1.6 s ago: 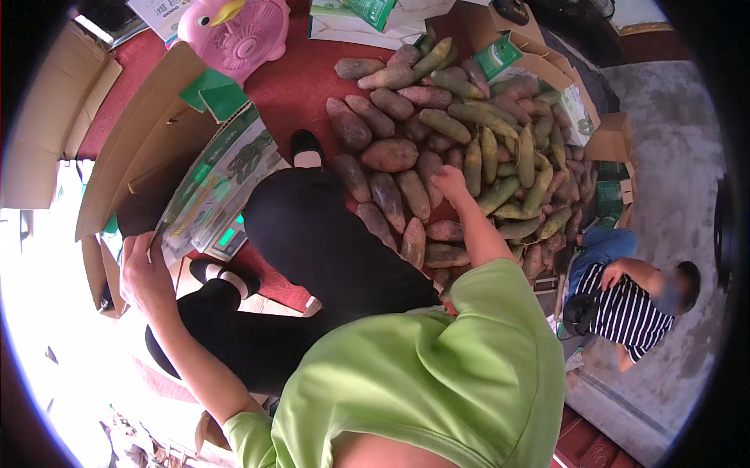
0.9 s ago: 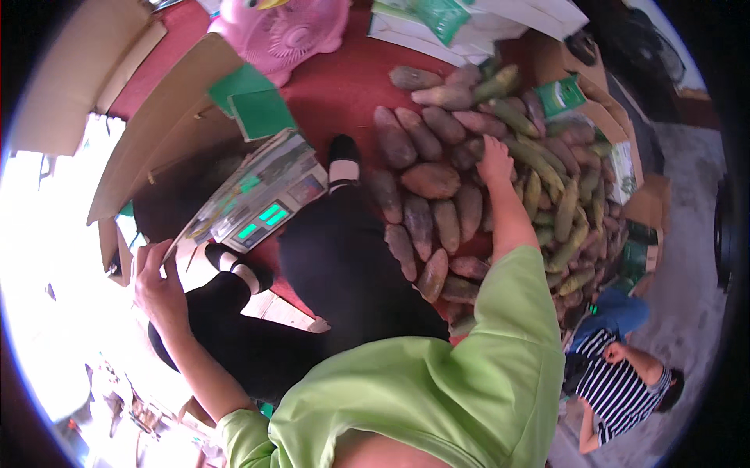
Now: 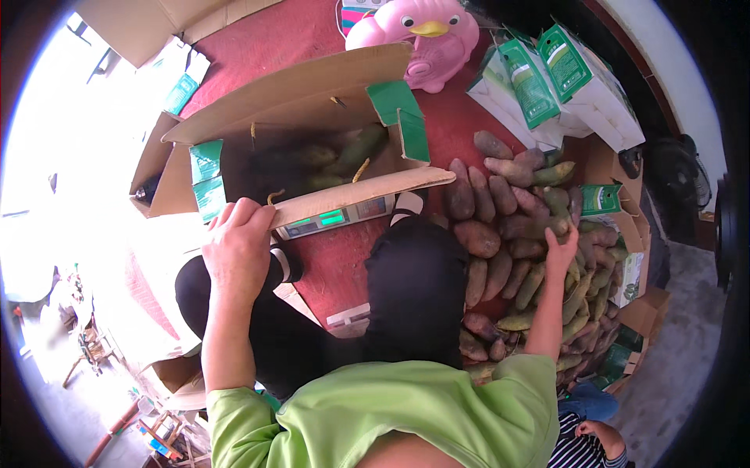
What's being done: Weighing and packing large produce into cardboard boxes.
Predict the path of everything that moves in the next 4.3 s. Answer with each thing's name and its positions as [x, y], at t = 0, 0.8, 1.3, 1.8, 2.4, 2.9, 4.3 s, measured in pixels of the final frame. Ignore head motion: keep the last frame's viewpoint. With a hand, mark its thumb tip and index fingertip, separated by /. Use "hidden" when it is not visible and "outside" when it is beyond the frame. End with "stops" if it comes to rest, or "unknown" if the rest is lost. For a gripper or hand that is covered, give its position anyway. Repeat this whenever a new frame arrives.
green and white cardboard box: [307, 146] [300, 153] [325, 153] [335, 150] [328, 149] [321, 154] [288, 159]
green radish: [548, 226] [343, 130] hidden hidden hidden hidden hidden
long green radish: [529, 287] [529, 287] [529, 287] [529, 287] [529, 287] [531, 316] [309, 152]
left hand: [267, 223]/[272, 214] [266, 214]/[272, 207] [264, 206]/[264, 200] [252, 197]/[247, 189] [252, 198]/[247, 191] [255, 211]/[259, 202] [268, 242]/[277, 216]
right hand: [549, 231]/[567, 222] [379, 130]/[403, 87] [475, 245]/[480, 236] [484, 304]/[487, 303] [515, 317]/[516, 322] [516, 309]/[513, 313] [372, 137]/[360, 119]

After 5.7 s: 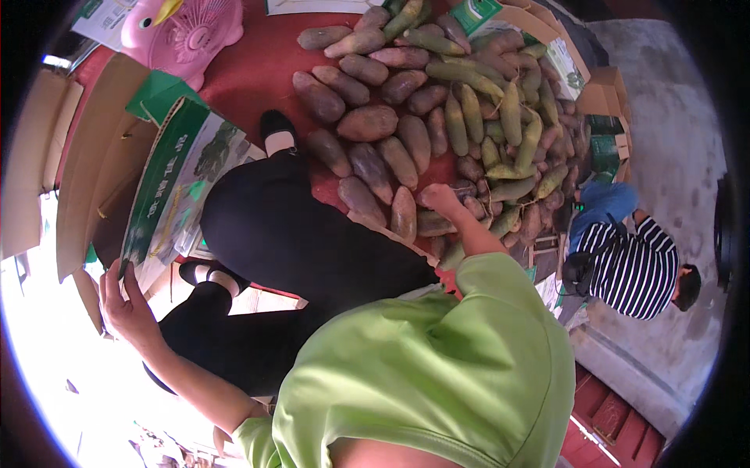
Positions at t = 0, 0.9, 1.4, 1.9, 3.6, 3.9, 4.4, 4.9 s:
green radish: [455, 254] [455, 254] [455, 250] [413, 163] hidden hidden hidden hidden
left hand: [123, 272]/[117, 264] [116, 275]/[108, 268] [125, 282]/[119, 275] [139, 278]/[133, 269] [128, 275]/[123, 267] [122, 282]/[117, 272] [118, 287]/[117, 277] [135, 282]/[122, 268]
right hand: [424, 197]/[422, 190] [476, 224]/[481, 224] [458, 215]/[470, 206] [436, 152]/[442, 131] [409, 129]/[412, 117] [454, 120]/[470, 110] [457, 117]/[482, 100] [464, 120]/[477, 102]

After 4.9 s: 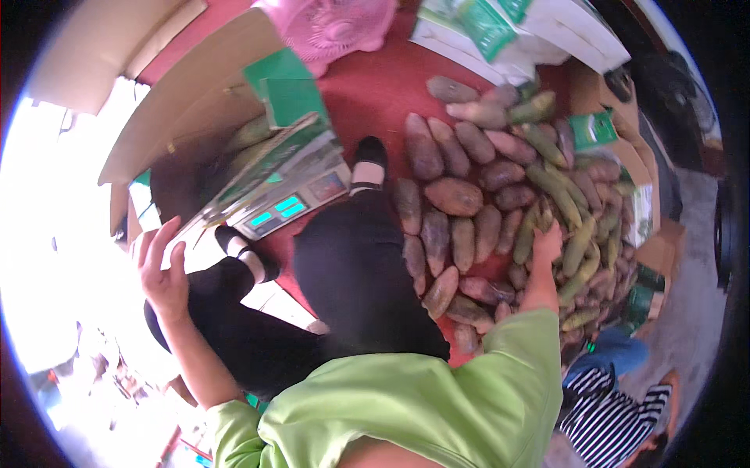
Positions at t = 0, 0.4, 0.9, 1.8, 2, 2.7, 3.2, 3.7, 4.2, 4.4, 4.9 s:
green radish with thin root: [545, 216] [539, 214] [483, 54] [252, 149] stops
green radish with thin root: [526, 234] [526, 234] [526, 234] [526, 234] [526, 234] [526, 234] [536, 223] [532, 209] [528, 193] [521, 128] [210, 94]
left hand: [179, 240]/[172, 222] [196, 245]/[187, 224] [207, 263]/[199, 234] [179, 243]/[173, 220] [163, 237]/[159, 217] [143, 240]/[141, 221] [146, 247]/[147, 227] [178, 244]/[168, 233] [155, 247]/[149, 239] [155, 242]/[151, 237] [158, 242]/[158, 237]
right hand: [537, 230]/[556, 219] [533, 224]/[551, 207] [492, 68]/[513, 15] [388, 132]/[388, 110] [444, 188]/[447, 175] [509, 192]/[518, 188] [505, 194]/[514, 187] [522, 206]/[526, 201] [570, 198]/[570, 192] [607, 151]/[600, 133] [161, 33]/[158, 40]

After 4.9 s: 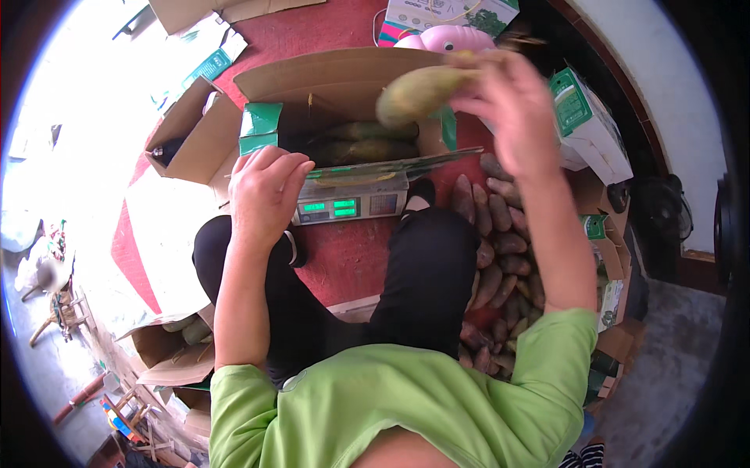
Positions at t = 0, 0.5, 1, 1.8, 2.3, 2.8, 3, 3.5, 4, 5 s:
green and white cardboard box: [349, 129] [346, 128] [353, 124] [337, 133] [338, 132] [346, 134] [350, 138] [357, 150] [360, 139] [344, 128]
green radish with thin root: [424, 94] [377, 148] [377, 148] [377, 148] [377, 148] [377, 148] hidden hidden hidden hidden
left hand: [304, 165]/[303, 161] [304, 165]/[302, 160] [313, 161]/[308, 159] [320, 195]/[315, 178] [324, 197]/[317, 177] [311, 159]/[307, 150] [306, 150]/[302, 145] [299, 139]/[292, 135] [249, 121]/[251, 116] [242, 121]/[249, 132]
right hand: [493, 63]/[475, 56] [500, 128]/[498, 117] [499, 217]/[498, 208] [380, 141]/[383, 134] [353, 144]/[347, 132] [413, 83]/[404, 61] [493, 143]/[492, 129] [444, 281]/[443, 274] [444, 266]/[442, 259] [449, 112]/[437, 117]

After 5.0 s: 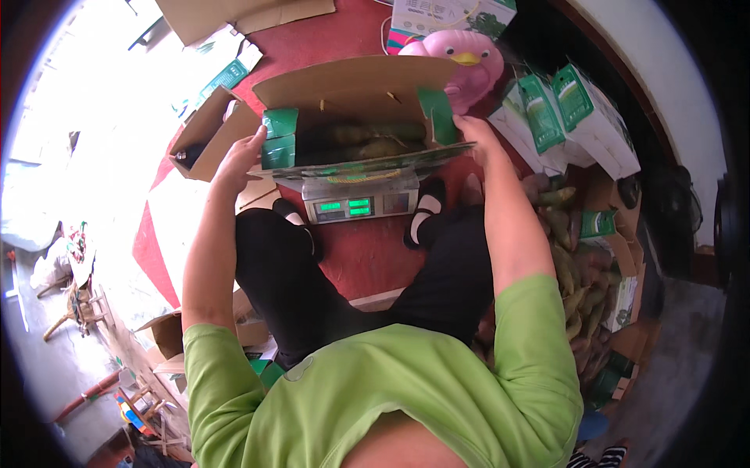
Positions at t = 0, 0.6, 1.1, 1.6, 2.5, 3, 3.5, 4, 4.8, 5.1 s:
green and white cardboard box: [357, 131] [347, 136] [218, 193] [195, 280] [191, 268] [200, 275] stops
left hand: [263, 126]/[270, 136] [242, 136]/[271, 142] [156, 222]/[181, 220] [142, 287]/[157, 288] [132, 280]/[132, 272] [271, 170]/[282, 150] [377, 184]/[382, 170] [368, 190]/[372, 176] [376, 196]/[378, 183] [377, 198]/[381, 184]
right hand: [454, 114]/[445, 119] [456, 97]/[449, 110] [287, 128]/[292, 141] [221, 251]/[235, 251] [363, 107]/[364, 103] [490, 232]/[487, 232] [544, 179]/[542, 180] [605, 123]/[599, 154] [611, 141]/[616, 160] [606, 135]/[615, 139]

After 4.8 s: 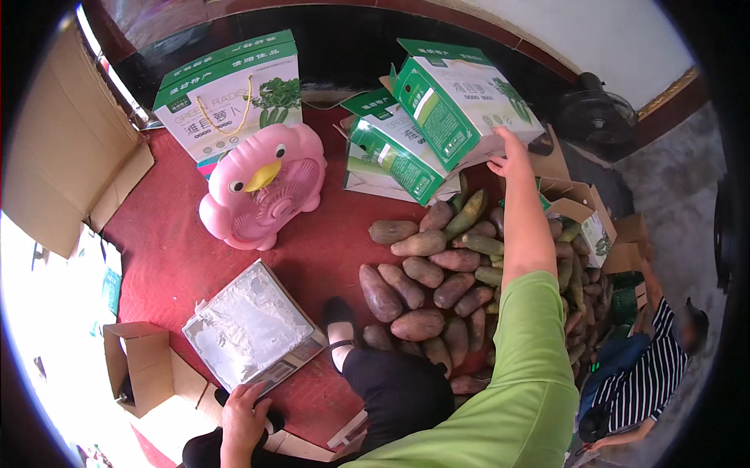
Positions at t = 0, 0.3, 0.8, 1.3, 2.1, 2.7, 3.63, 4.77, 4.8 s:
green and white cardboard box: [466, 105] [465, 109] [469, 113] [468, 117] [497, 128] [513, 225] [203, 353] [227, 359] [229, 356]
left hand: [269, 403]/[264, 387] [271, 405]/[266, 388] [271, 410]/[266, 393] [270, 410]/[267, 392] [267, 415]/[263, 399] [250, 411]/[241, 394] [208, 440]/[202, 432] [203, 416]/[201, 407] [202, 417]/[199, 408]
right hand: [493, 125]/[509, 135] [483, 119]/[495, 113] [502, 143]/[499, 126] [413, 133]/[424, 120] [474, 134]/[477, 134] [657, 236]/[652, 251] [281, 289]/[289, 304] [467, 362]/[468, 358] [466, 368]/[467, 365]

